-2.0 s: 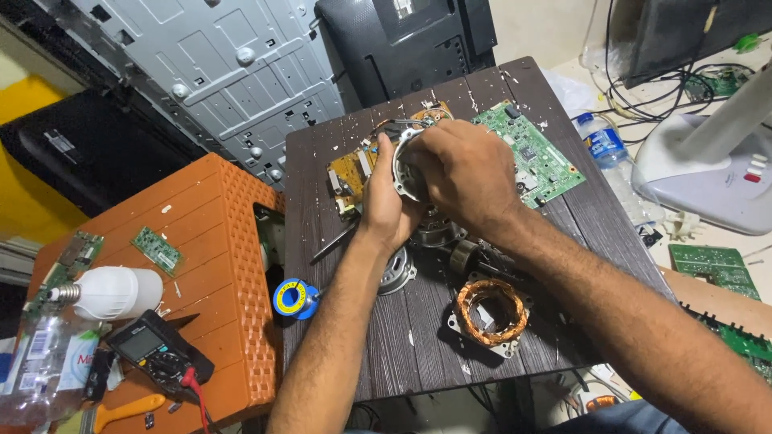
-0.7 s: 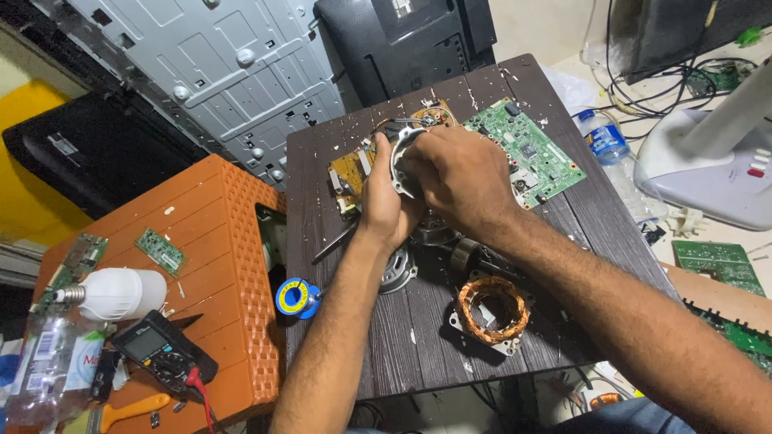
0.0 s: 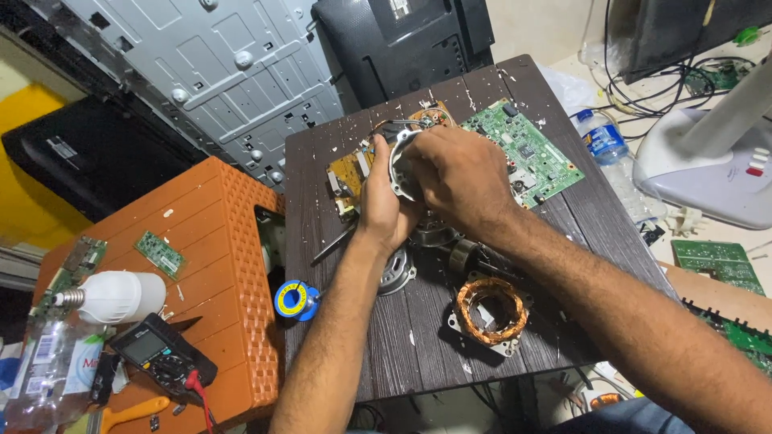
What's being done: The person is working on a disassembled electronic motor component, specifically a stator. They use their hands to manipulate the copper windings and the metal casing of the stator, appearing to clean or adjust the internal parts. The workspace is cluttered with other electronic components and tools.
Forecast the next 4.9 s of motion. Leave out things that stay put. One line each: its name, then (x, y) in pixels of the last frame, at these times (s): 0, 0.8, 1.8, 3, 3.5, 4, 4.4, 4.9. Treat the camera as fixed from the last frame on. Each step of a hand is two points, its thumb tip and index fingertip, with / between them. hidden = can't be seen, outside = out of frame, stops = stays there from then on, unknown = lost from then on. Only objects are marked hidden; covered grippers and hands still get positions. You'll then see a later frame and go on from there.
left hand: (374, 140)/(430, 139) (365, 141)/(415, 137) (383, 146)/(408, 138) (386, 144)/(418, 142) (389, 143)/(421, 141) (391, 142)/(422, 143) (388, 141)/(420, 142) (386, 137)/(422, 136)
right hand: (416, 156)/(414, 162) (418, 149)/(413, 141) (421, 151)/(409, 146) (420, 151)/(417, 156) (423, 153)/(422, 160) (426, 143)/(422, 153) (421, 155)/(420, 162) (423, 149)/(417, 153)

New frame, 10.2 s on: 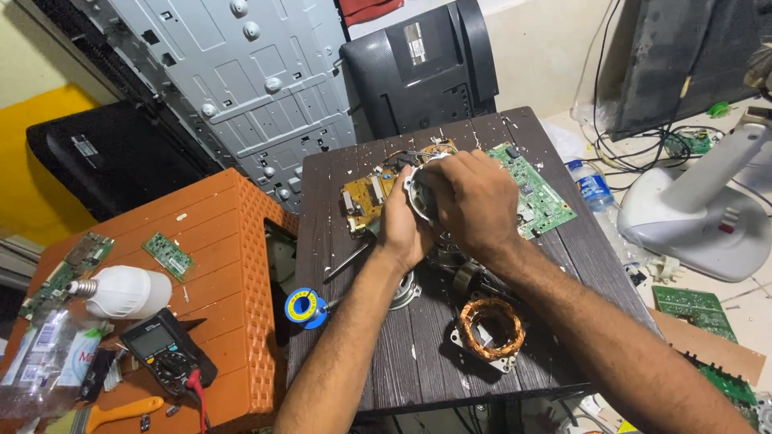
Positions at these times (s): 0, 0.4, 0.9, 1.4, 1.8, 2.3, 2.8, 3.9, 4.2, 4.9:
right hand: (434, 174)/(431, 175) (429, 179)/(428, 183) (432, 179)/(436, 190) (434, 174)/(430, 180) (432, 177)/(430, 187) (436, 172)/(433, 180) (435, 176)/(434, 188) (429, 179)/(433, 188) (435, 175)/(436, 187) (433, 182)/(429, 182)

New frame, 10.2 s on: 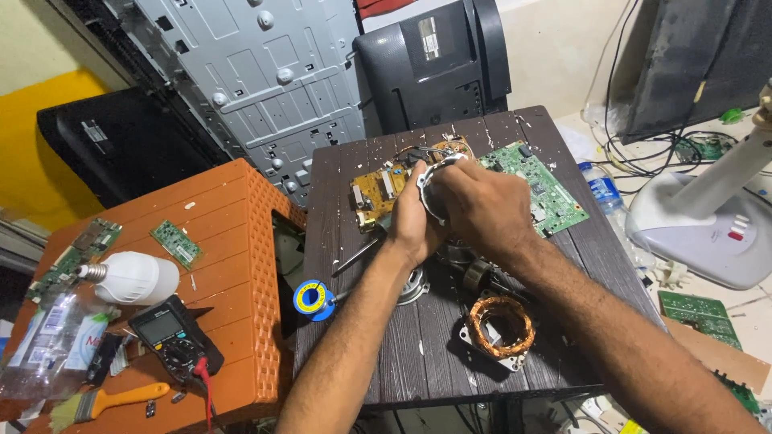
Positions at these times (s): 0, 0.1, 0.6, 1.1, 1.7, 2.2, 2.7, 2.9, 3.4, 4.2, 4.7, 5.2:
right hand: (443, 178)/(444, 189) (442, 181)/(443, 192) (445, 177)/(445, 185) (444, 173)/(445, 180) (442, 181)/(442, 188) (441, 181)/(441, 190) (453, 172)/(450, 176) (451, 174)/(446, 173) (452, 177)/(446, 176) (451, 181)/(446, 177) (442, 182)/(440, 189) (442, 183)/(443, 190)

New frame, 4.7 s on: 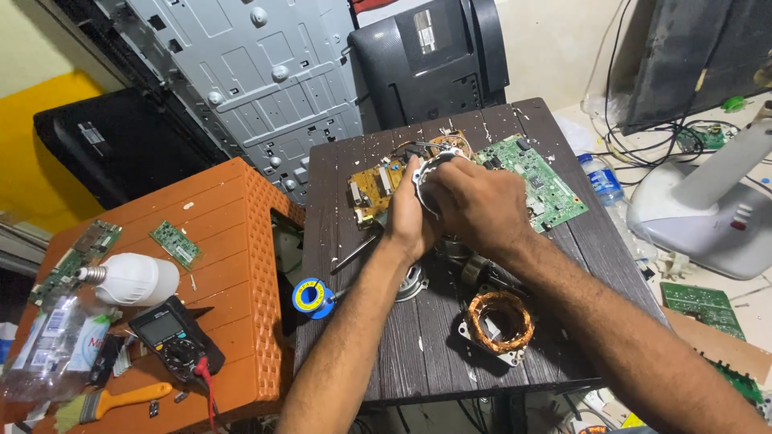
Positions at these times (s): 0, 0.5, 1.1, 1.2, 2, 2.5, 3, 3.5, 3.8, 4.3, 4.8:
round silver motor end cover: (432, 184) (431, 185) (434, 186) (433, 185) (441, 186) (433, 176) (439, 169) (437, 181) (431, 183) stops
small dark piece of sandpaper: (431, 193) (431, 194) (434, 193) (434, 195) (487, 161) (479, 170) (469, 173) (457, 178) (439, 187) stops
left hand: (414, 162)/(452, 174) (413, 159)/(450, 174) (417, 161)/(457, 173) (415, 165)/(454, 176) (387, 152)/(449, 153) (399, 156)/(427, 157) (401, 156)/(423, 147) (405, 168)/(431, 152) (405, 171)/(427, 161) (413, 170)/(439, 159) (414, 169)/(439, 158)
right hand: (437, 179)/(435, 186) (436, 180)/(438, 187) (437, 179)/(444, 185) (438, 189)/(439, 196) (482, 119)/(481, 148) (478, 133)/(472, 143) (458, 140)/(456, 153) (454, 157)/(449, 152) (444, 177)/(442, 157) (447, 173)/(443, 171) (442, 174)/(437, 174)

